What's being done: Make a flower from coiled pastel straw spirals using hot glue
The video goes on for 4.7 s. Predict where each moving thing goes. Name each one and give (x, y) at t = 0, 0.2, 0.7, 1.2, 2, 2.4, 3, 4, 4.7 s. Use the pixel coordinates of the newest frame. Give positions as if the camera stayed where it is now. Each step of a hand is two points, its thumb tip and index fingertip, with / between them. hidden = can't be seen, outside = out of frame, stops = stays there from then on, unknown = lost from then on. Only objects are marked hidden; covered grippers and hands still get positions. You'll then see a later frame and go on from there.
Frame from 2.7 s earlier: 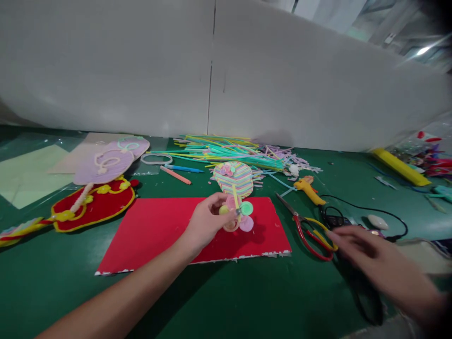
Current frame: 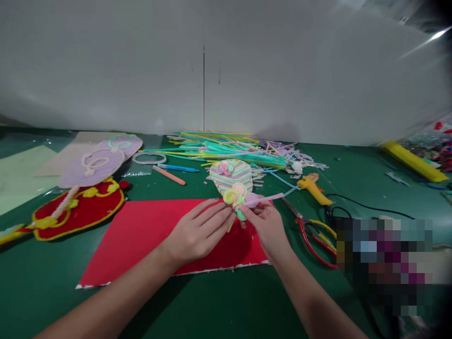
pastel coiled spiral flower: (239, 201) (240, 201) (236, 201) (234, 206) (233, 211) (235, 221) (233, 219) (233, 211) (226, 221)
left hand: (225, 226)/(236, 218) (225, 225)/(237, 218) (224, 221)/(235, 217) (225, 208)/(230, 205) (227, 210)/(227, 202) (231, 217)/(233, 212) (232, 219)/(236, 213) (232, 211)/(224, 210) (226, 205)/(225, 204)
right hand: (240, 206)/(245, 199) (241, 206)/(246, 198) (238, 209)/(241, 201) (236, 213)/(238, 207) (237, 215)/(238, 211) (238, 213)/(235, 215) (239, 209)/(237, 212) (235, 213)/(237, 214) (227, 227)/(230, 211)

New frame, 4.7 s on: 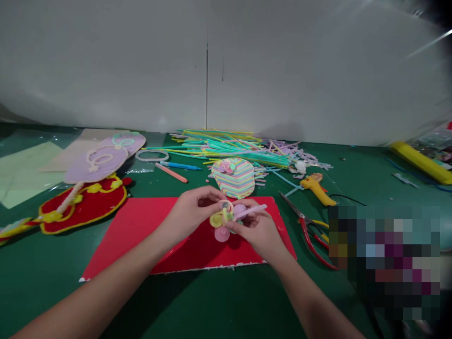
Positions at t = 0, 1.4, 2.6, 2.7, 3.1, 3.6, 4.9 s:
pastel coiled spiral flower: (227, 219) (223, 229) (232, 214) (232, 213) (233, 211) (241, 215) (238, 205)
left hand: (227, 203)/(226, 202) (227, 210)/(227, 213) (227, 211)/(228, 209) (227, 210)/(227, 210) (227, 207)/(228, 208) (233, 216)/(238, 215) (223, 223)/(234, 219)
right hand: (228, 225)/(232, 210) (221, 235)/(227, 210) (230, 219)/(237, 208) (230, 219)/(237, 209) (231, 216)/(238, 210) (245, 221)/(248, 213) (249, 204)/(249, 191)

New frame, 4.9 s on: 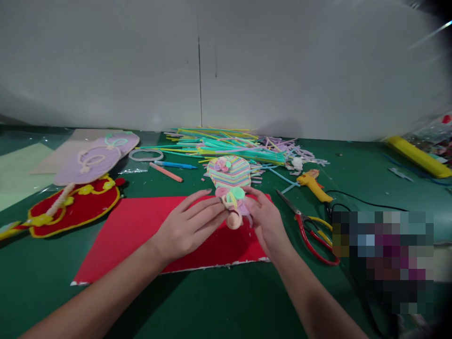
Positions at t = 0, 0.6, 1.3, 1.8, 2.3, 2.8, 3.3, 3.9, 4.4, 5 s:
pastel coiled spiral flower: (232, 203) (232, 206) (231, 207) (231, 206) (229, 206) (228, 208) (229, 209) (227, 211) (232, 206) (231, 209)
left hand: (216, 222)/(228, 218) (222, 216)/(229, 215) (223, 210)/(224, 210) (221, 212)/(230, 211) (223, 207)/(227, 199) (225, 208)/(224, 203) (227, 210)/(225, 206) (226, 209)/(224, 207) (223, 206)/(225, 202) (226, 209)/(223, 210)
right hand: (243, 202)/(244, 189) (234, 208)/(237, 198) (234, 208)/(235, 200) (235, 208)/(236, 200) (231, 213)/(235, 203) (229, 214)/(235, 205) (230, 216)/(239, 210) (227, 219)/(236, 212) (233, 212)/(239, 203) (230, 215)/(241, 211)

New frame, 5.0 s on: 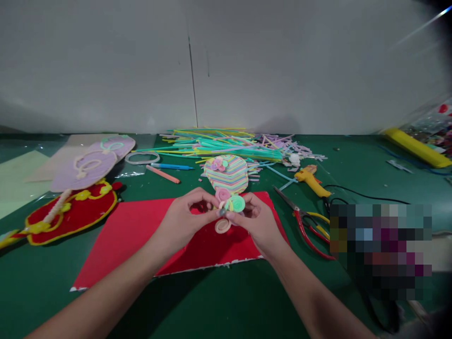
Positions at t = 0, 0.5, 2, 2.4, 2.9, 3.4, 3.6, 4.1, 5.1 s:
pastel coiled spiral flower: (227, 208) (228, 206) (223, 210) (223, 204) (222, 207) (219, 204) (221, 207) (215, 209) (212, 215)
left hand: (222, 209)/(219, 210) (216, 209)/(221, 208) (222, 212)/(223, 208) (221, 207)/(221, 201) (224, 208)/(221, 206) (217, 202)/(218, 199) (218, 207)/(220, 201) (212, 210)/(211, 204) (214, 222)/(208, 213)
right hand: (226, 215)/(238, 210) (226, 212)/(237, 210) (224, 219)/(230, 210) (227, 212)/(227, 203) (226, 214)/(230, 213) (231, 202)/(229, 201) (231, 203)/(227, 200) (235, 205)/(232, 200) (226, 222)/(225, 218)

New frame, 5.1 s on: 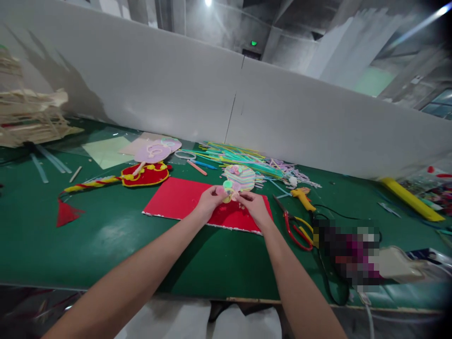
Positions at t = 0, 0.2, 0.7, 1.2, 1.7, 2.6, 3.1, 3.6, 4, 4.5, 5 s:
left hand: (230, 193)/(226, 191) (230, 193)/(223, 194) (228, 193)/(221, 195) (230, 194)/(222, 196) (230, 193)/(221, 195) (228, 192)/(222, 191) (232, 194)/(227, 192) (231, 194)/(227, 192) (232, 195)/(228, 192) (232, 194)/(227, 192) (235, 202)/(232, 195)

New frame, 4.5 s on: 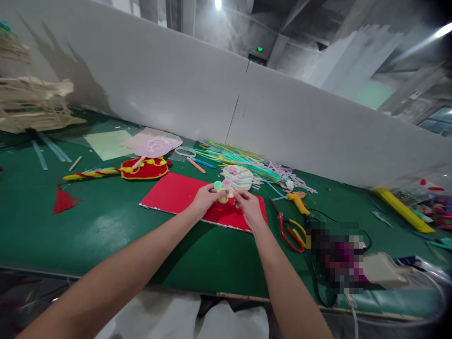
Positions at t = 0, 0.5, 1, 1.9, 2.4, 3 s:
pastel coiled spiral flower: (224, 191) (230, 194) (237, 182) (225, 188) (229, 192) (230, 195)
left hand: (229, 192)/(224, 190) (231, 200)/(229, 194) (223, 184)/(223, 178) (226, 186)/(223, 187) (228, 193)/(224, 194) (229, 196)/(225, 198)
right hand: (236, 192)/(234, 193) (238, 190)/(235, 189) (244, 189)/(244, 191) (234, 195)/(232, 195) stops

